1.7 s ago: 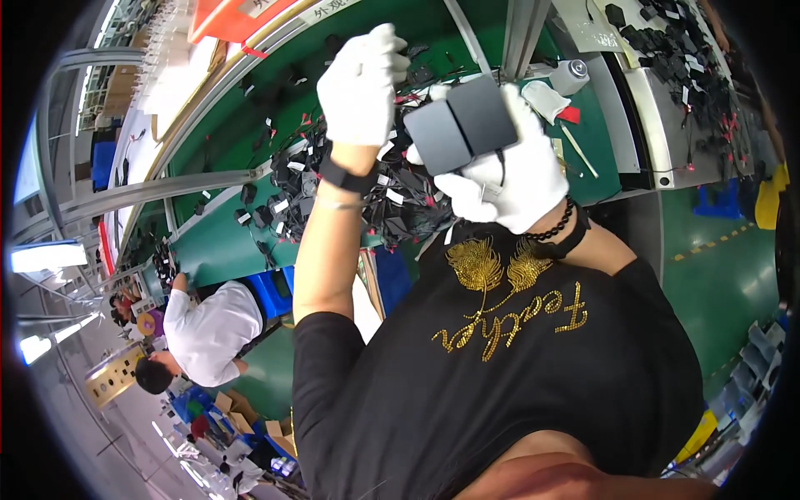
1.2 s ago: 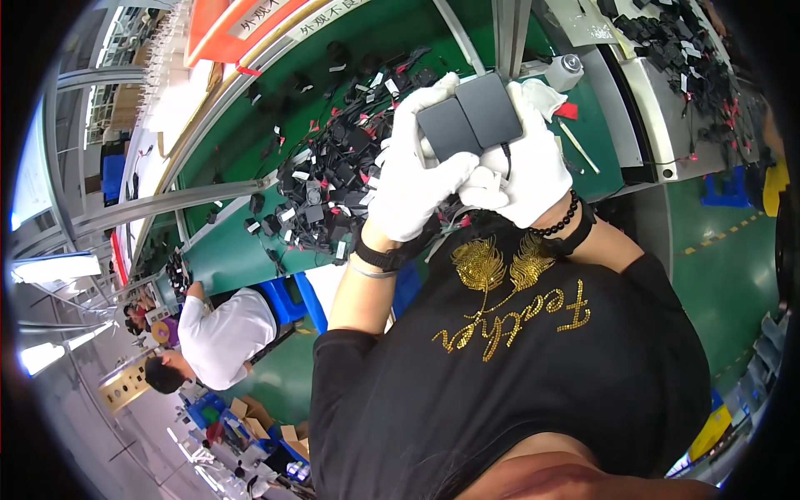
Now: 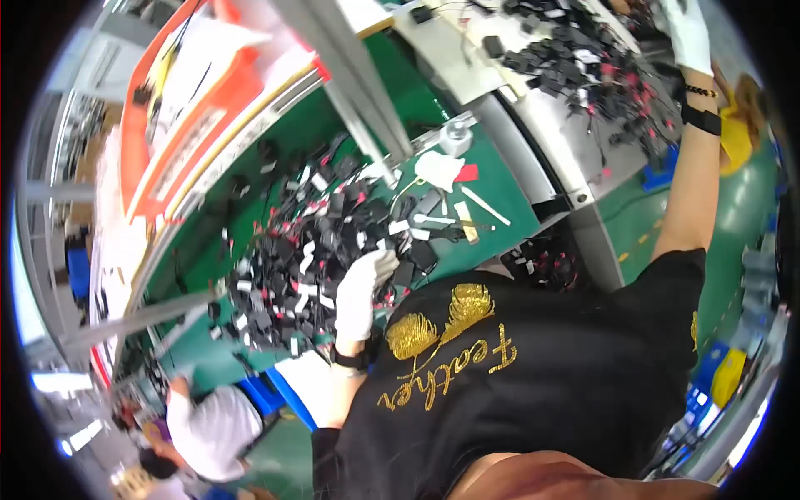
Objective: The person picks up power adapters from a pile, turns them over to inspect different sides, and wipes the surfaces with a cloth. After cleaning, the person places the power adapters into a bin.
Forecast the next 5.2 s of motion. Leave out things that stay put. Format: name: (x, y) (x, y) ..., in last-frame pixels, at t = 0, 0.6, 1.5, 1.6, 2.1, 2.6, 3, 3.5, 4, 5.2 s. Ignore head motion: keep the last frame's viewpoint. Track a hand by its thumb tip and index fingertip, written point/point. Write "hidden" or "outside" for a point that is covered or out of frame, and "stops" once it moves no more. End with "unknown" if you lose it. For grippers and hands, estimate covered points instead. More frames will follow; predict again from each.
black power adapter: hidden hidden (222, 268) (232, 273) (267, 313) (216, 362) (258, 299) (296, 287) (315, 288) (339, 289)
black power adapter: hidden hidden (335, 200) (321, 225) hidden hidden hidden hidden hidden hidden
black power adapter: hidden hidden hidden hidden hidden (296, 162) (279, 236) (316, 258) (340, 285) (356, 282)
left hand: (368, 266)/(382, 249) (303, 205)/(294, 197) (216, 275)/(221, 243) (227, 280)/(232, 250) (260, 320)/(266, 283) (200, 367)/(205, 327) (226, 300)/(252, 270) (275, 285)/(294, 264) (338, 290)/(313, 268) (367, 292)/(344, 272)

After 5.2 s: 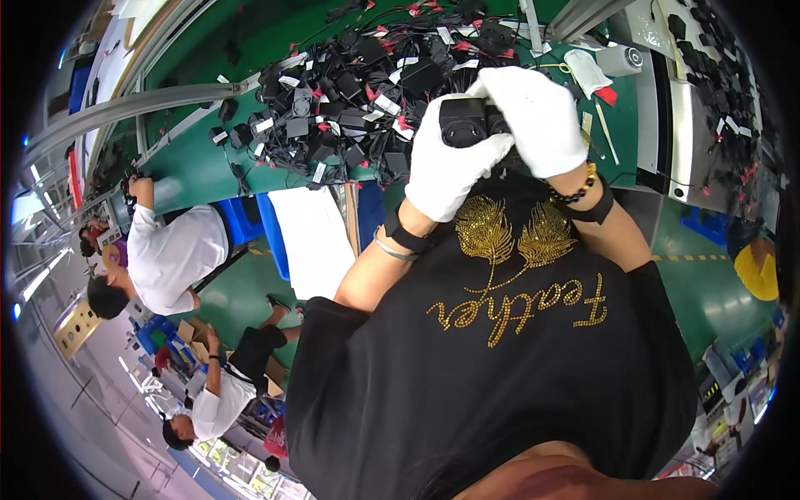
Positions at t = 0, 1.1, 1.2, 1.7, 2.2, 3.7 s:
black power adapter: (462, 122) (456, 127) (458, 127) (445, 135) (423, 92) outside
black power adapter: (498, 125) (504, 155) (504, 157) (495, 153) (476, 102) outside
left hand: (506, 143)/(476, 106) (488, 160)/(485, 116) (484, 158)/(488, 114) (489, 182)/(474, 113) (449, 111)/(443, 87) outside
right hand: (486, 101)/(472, 82) (577, 100)/(531, 87) (546, 127)/(503, 113) (547, 87)/(504, 72) (538, 86)/(515, 51) outside

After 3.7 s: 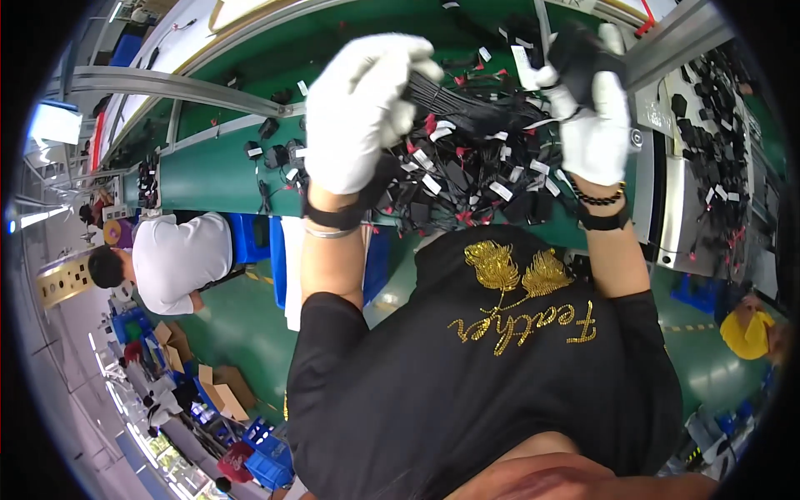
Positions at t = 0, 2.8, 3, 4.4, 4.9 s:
black power adapter: hidden hidden hidden (398, 112) (290, 162)
left hand: (402, 54)/(416, 48) (423, 153)/(409, 130) (414, 162)/(396, 137) (410, 132)/(396, 106) (291, 192)/(308, 126)

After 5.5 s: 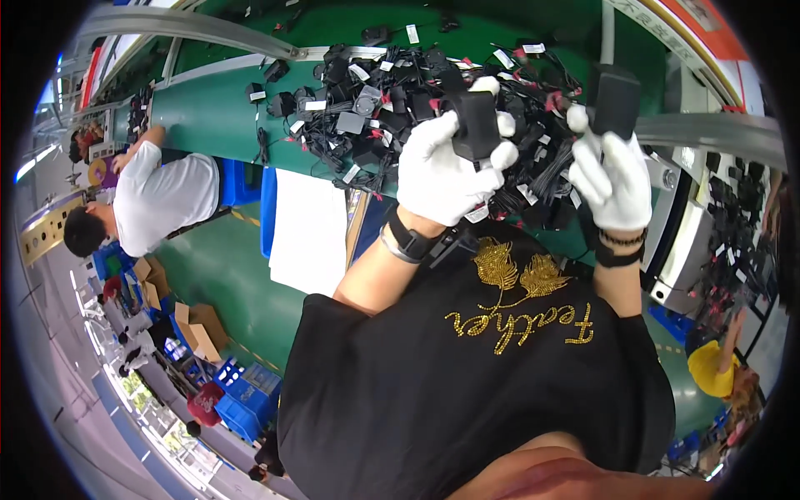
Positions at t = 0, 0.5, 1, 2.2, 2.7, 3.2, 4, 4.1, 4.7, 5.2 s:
black power adapter: (475, 124) (517, 154) (538, 193) (626, 195) (693, 282) hidden hidden hidden hidden hidden
black power adapter: (614, 102) (567, 153) (579, 182) (653, 224) (703, 303) hidden hidden hidden hidden hidden
black power adapter: hidden hidden hidden hidden hidden hidden (553, 55) (542, 49) (469, 94) (494, 145)
black power adapter: hidden hidden hidden hidden hidden hidden hidden hidden (540, 45) (585, 148)
left hand: (442, 113)/(491, 87) (550, 194)/(535, 134) (569, 209)/(554, 164) (642, 182)/(651, 154) (667, 158)/(657, 157) (492, 128)/(483, 124) (549, 66)/(547, 52) (549, 66)/(545, 50) (448, 76)/(496, 73) (513, 149)/(507, 112)
right hand: (612, 126)/(592, 97) (558, 183)/(601, 144) (564, 199)/(593, 154) (688, 222)/(657, 173) (698, 317)/(696, 259) (760, 235)/(775, 235) (600, 82)/(614, 63) (592, 71)/(605, 55) (547, 42)/(548, 35) (617, 192)/(601, 117)

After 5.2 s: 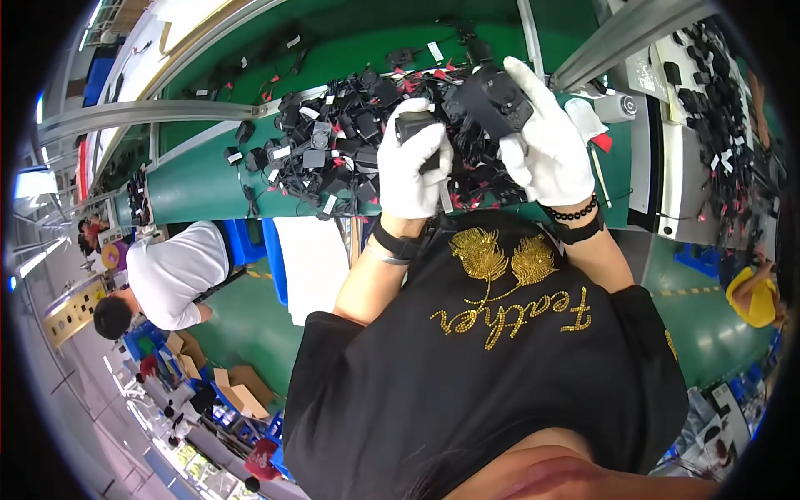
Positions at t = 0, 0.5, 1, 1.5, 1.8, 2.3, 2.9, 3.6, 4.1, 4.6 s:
black power adapter: (419, 135) (450, 138) (461, 137) (481, 146) (489, 125) (558, 110) hidden hidden hidden hidden
black power adapter: (495, 101) (512, 128) (513, 126) (520, 132) (522, 125) (603, 117) hidden hidden hidden hidden
black power adapter: hidden hidden hidden hidden hidden (441, 44) (365, 35) (242, 218) (441, 124) (426, 135)
left hand: (436, 131)/(423, 102) (456, 143)/(448, 109) (497, 152)/(473, 102) (445, 110)/(489, 108) (492, 133)/(505, 101) (444, 57)/(434, 32) (382, 39)/(363, 23) (204, 253)/(232, 162) (398, 112)/(440, 93) (371, 111)/(449, 108)
right hand: (539, 127)/(505, 67) (519, 161)/(545, 94) (537, 155)/(530, 110) (527, 181)/(534, 109) (489, 165)/(528, 88) (631, 113)/(580, 73) unknown

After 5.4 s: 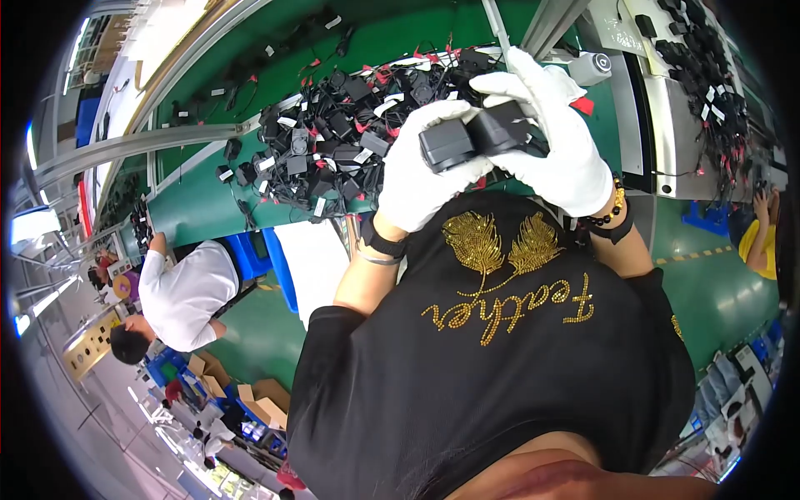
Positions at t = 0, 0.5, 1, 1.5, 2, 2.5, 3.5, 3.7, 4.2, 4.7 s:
black power adapter: (446, 144) (445, 158) (423, 146) (416, 145) (442, 153) (448, 158) (460, 158) (461, 158) (453, 155) (418, 130)
black power adapter: (502, 127) (476, 124) (458, 125) (454, 125) (479, 126) (483, 132) (493, 132) (493, 133) (489, 131) (464, 139)
slim white craft knife: (587, 143) (587, 143) (572, 138) (550, 132) (516, 125) (514, 130) (515, 138) (515, 137) (569, 126) (608, 154)
left hand: (488, 171)/(461, 110) (482, 158)/(446, 114) (466, 150)/(439, 111) (456, 151)/(437, 110) (471, 149)/(459, 106) (474, 152)/(467, 113) (480, 157)/(479, 115) (479, 163)/(478, 120) (478, 155)/(472, 116) (441, 153)/(447, 113)
right hand: (504, 154)/(506, 58) (465, 142)/(467, 81) (569, 100)/(563, 85) (583, 125)/(581, 121) (557, 143)/(536, 119) (550, 144)/(526, 124) (554, 148)/(530, 126) (554, 149)/(531, 127) (579, 133)/(566, 118) (591, 130)/(590, 122)

